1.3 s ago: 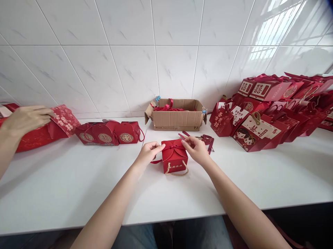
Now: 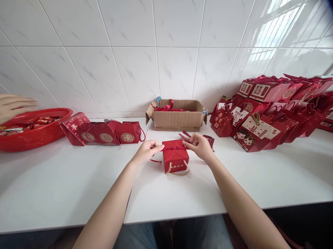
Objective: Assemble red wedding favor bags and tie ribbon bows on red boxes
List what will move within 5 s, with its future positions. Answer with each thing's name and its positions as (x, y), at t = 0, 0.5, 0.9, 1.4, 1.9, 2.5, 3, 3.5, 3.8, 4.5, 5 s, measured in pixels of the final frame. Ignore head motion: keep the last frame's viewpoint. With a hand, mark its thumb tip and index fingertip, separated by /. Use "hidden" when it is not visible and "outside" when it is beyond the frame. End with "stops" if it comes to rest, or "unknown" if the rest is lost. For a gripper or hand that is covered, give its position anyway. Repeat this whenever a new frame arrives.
small red gift box with gold rope handle: (175, 156) (178, 159) (179, 160) (181, 160) (181, 161) (182, 161) (181, 160) (181, 160) (180, 160) (184, 157) (184, 160)
red satin ribbon: (174, 147) (179, 149) (180, 147) (181, 144) (180, 144) (181, 143) (184, 147) (185, 148) (184, 151) (186, 136) (184, 140)
left hand: (164, 146)/(154, 152) (167, 148)/(158, 154) (170, 149)/(160, 155) (170, 150)/(161, 155) (178, 140)/(177, 138) (183, 136)/(181, 139) (183, 135)/(182, 138) (175, 135)/(173, 137) (174, 147)/(166, 151) (187, 133)/(190, 137) (182, 144)/(182, 141)
right hand: (182, 143)/(193, 145) (190, 147)/(194, 154) (187, 146)/(181, 144) (184, 141)/(181, 141) (181, 144)/(186, 141) (184, 141)/(182, 143) (189, 136)/(186, 142) (182, 145)/(185, 149) (184, 149)/(187, 152) (185, 146)/(192, 152) (182, 142)/(184, 149)

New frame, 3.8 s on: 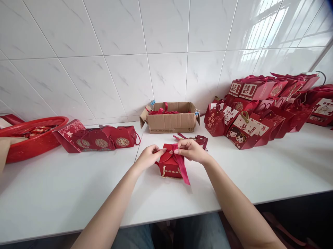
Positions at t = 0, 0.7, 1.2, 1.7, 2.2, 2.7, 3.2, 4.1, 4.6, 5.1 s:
red satin ribbon: (176, 152) (177, 138) (175, 142) (173, 144) (170, 146) (168, 147) (171, 147) (172, 147) (171, 151) (169, 152)
left hand: (166, 149)/(160, 153) (178, 135)/(181, 138) (174, 146)/(174, 143) (171, 144)/(171, 144) (172, 148)/(170, 146) (170, 147)/(170, 148) (170, 147)/(170, 146) (169, 145)/(170, 147) (168, 148)/(170, 151) (168, 148)/(170, 149)
right hand: (174, 151)/(178, 153) (177, 148)/(184, 153) (173, 144)/(176, 151) (172, 145)/(177, 141) (171, 146)/(176, 144) (172, 145)/(172, 147) (172, 147)/(172, 149) (173, 142)/(171, 146) (185, 153)/(191, 157) (174, 149)/(169, 141)

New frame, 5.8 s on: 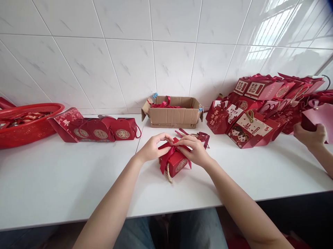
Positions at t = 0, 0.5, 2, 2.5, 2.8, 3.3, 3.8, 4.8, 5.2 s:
left hand: (169, 148)/(174, 144) (168, 141)/(172, 143) (168, 147)/(170, 150) (174, 143)/(173, 151) (170, 146)/(171, 147) (174, 145)/(173, 149) (169, 147)/(169, 145) (171, 143)/(174, 145) (172, 144)/(172, 144)
right hand: (179, 146)/(173, 147) (183, 145)/(173, 144) (182, 148)/(170, 153) stops

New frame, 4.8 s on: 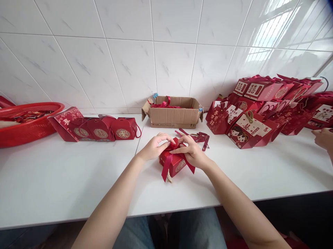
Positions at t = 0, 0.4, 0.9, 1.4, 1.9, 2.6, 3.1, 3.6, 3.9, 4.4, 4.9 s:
left hand: (171, 143)/(174, 145) (172, 144)/(172, 144) (169, 143)/(175, 142) (170, 143)/(174, 143) (167, 145)/(169, 148) (172, 142)/(170, 145) (173, 143)/(169, 145) (172, 142)/(166, 146) (172, 146)/(165, 146) (171, 146)/(167, 145) (173, 143)/(169, 146)
right hand: (182, 148)/(170, 154) (182, 148)/(170, 154) (181, 148)/(170, 154) (181, 148)/(170, 154) (181, 149)/(170, 154) (182, 146)/(171, 147) (184, 145)/(174, 149) (185, 145)/(175, 147) (186, 145)/(174, 147) (184, 147)/(172, 147) (183, 147)/(175, 146)

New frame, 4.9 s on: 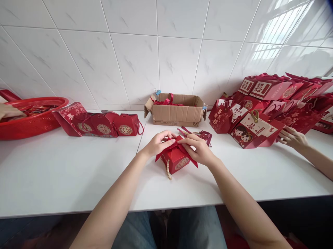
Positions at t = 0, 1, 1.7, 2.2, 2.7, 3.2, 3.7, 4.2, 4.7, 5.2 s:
left hand: (176, 140)/(172, 143) (173, 139)/(166, 141) (175, 139)/(171, 140) (176, 139)/(171, 141) (175, 138)/(171, 141) (173, 135)/(162, 141) (173, 140)/(163, 148) (170, 144)/(160, 148) (159, 122)/(155, 135) (174, 135)/(171, 137)
right hand: (185, 144)/(178, 144) (186, 147)/(174, 142) (186, 149)/(172, 152) (187, 147)/(174, 144) (187, 151)/(172, 150) (190, 148)/(177, 140) (191, 146)/(180, 138) (190, 146)/(178, 139) (188, 140)/(183, 132) (189, 134)/(188, 133)

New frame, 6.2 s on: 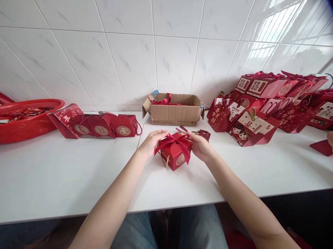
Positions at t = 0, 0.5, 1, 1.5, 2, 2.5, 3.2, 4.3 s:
red satin ribbon: (175, 140) (178, 142) (175, 144) (174, 145) (175, 147) (175, 147) (175, 147) (183, 145)
left hand: (169, 132)/(170, 138) (175, 138)/(172, 144) (175, 136)/(171, 141) (173, 138)/(170, 143) (170, 137)/(166, 142) (167, 137)/(165, 142) (167, 138)/(165, 143) (181, 146)/(180, 147)
right hand: (187, 131)/(180, 133) (180, 138)/(182, 139) (178, 140)/(183, 142) (177, 141)/(184, 144) (177, 141)/(185, 146) (178, 142)/(184, 145) (178, 142)/(185, 146) (186, 134)/(181, 136)

